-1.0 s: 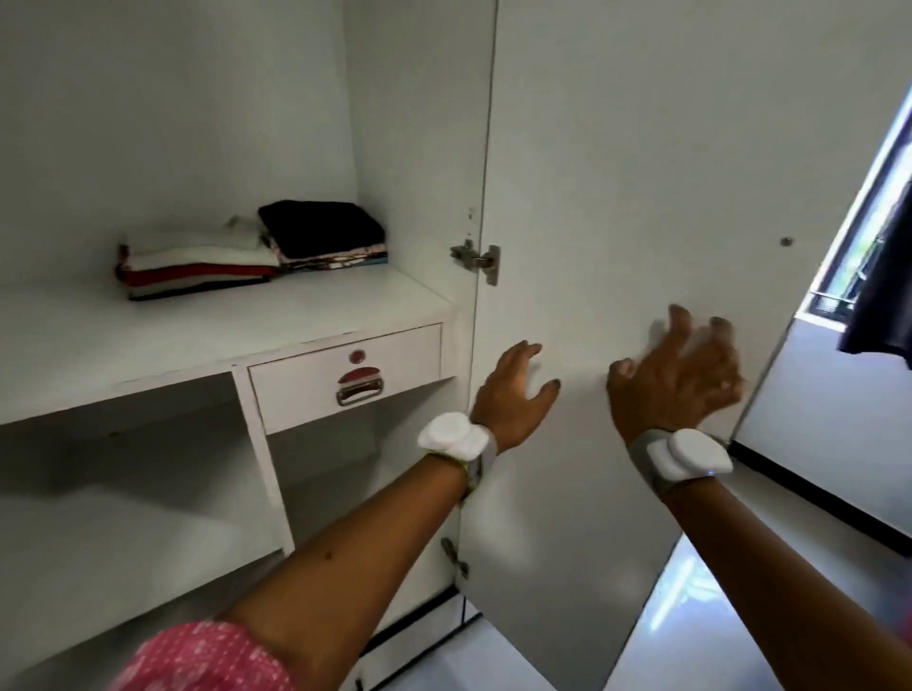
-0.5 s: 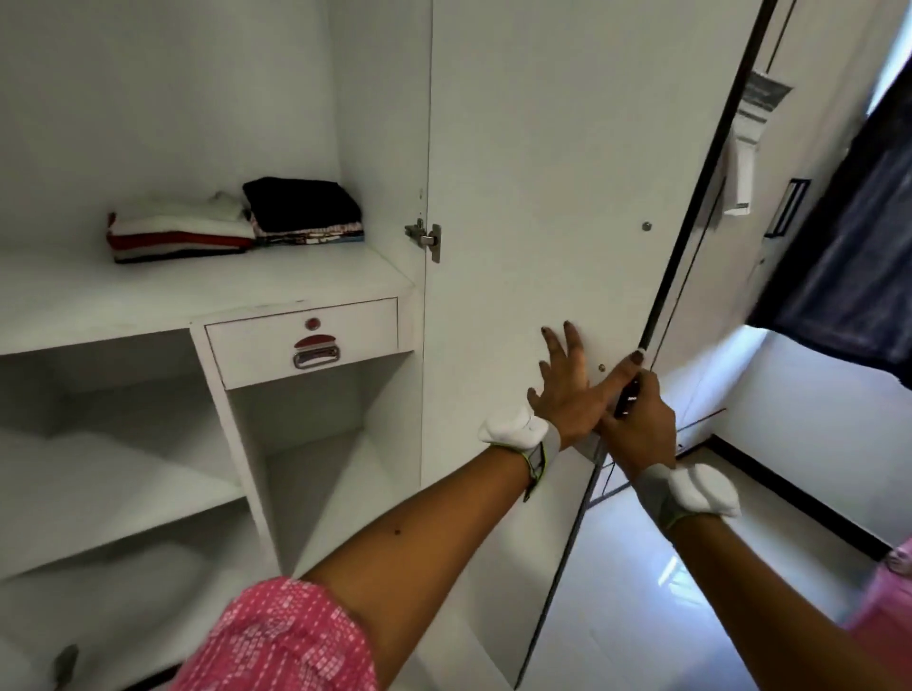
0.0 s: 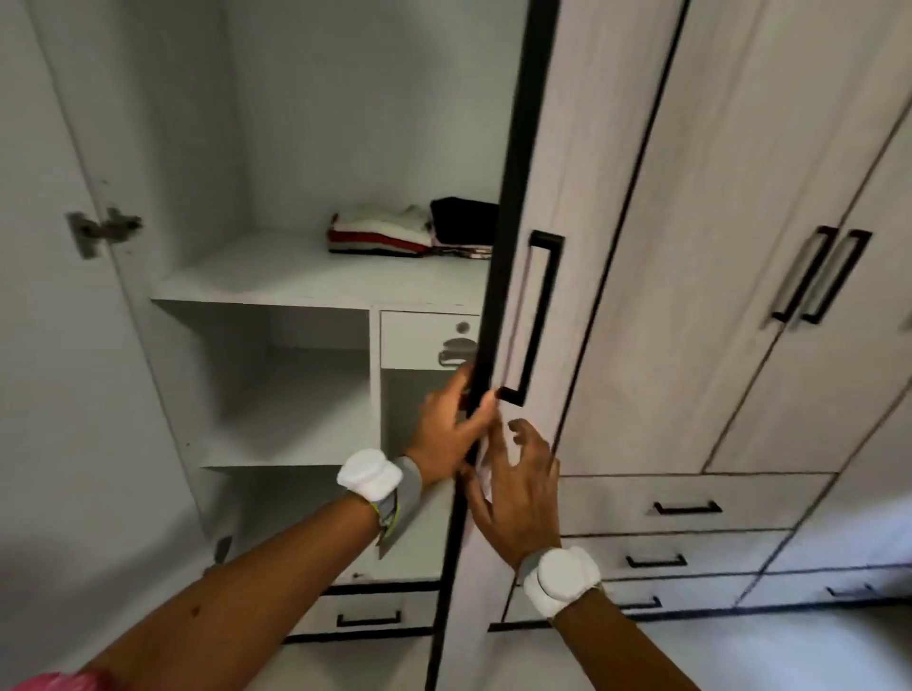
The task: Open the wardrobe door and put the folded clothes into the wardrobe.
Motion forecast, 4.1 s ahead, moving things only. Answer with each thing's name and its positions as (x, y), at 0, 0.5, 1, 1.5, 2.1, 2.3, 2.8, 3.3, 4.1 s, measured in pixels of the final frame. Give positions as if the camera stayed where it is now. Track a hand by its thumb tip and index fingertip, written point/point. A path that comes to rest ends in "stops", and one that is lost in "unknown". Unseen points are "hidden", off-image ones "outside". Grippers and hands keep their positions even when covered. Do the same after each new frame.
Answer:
light wood wardrobe door with keyhole: (549, 313) (494, 257) (484, 251) (482, 277) stops
light wood wardrobe door with black handle: (64, 385) (64, 385) (64, 385) (64, 385) outside outside outside (206, 251) (222, 237)
left hand: (500, 395)/(496, 357) (367, 295)/(375, 298) (374, 278)/(378, 292) (224, 376)/(231, 354) outside outside (81, 329)/(38, 284) (336, 289)/(305, 246) (375, 284)/(329, 243)
right hand: (469, 461)/(496, 409) (415, 380)/(394, 336) (418, 377)/(387, 323) (284, 446)/(267, 397) outside outside (119, 439)/(185, 392) (353, 343)/(408, 315) (369, 335)/(418, 287)

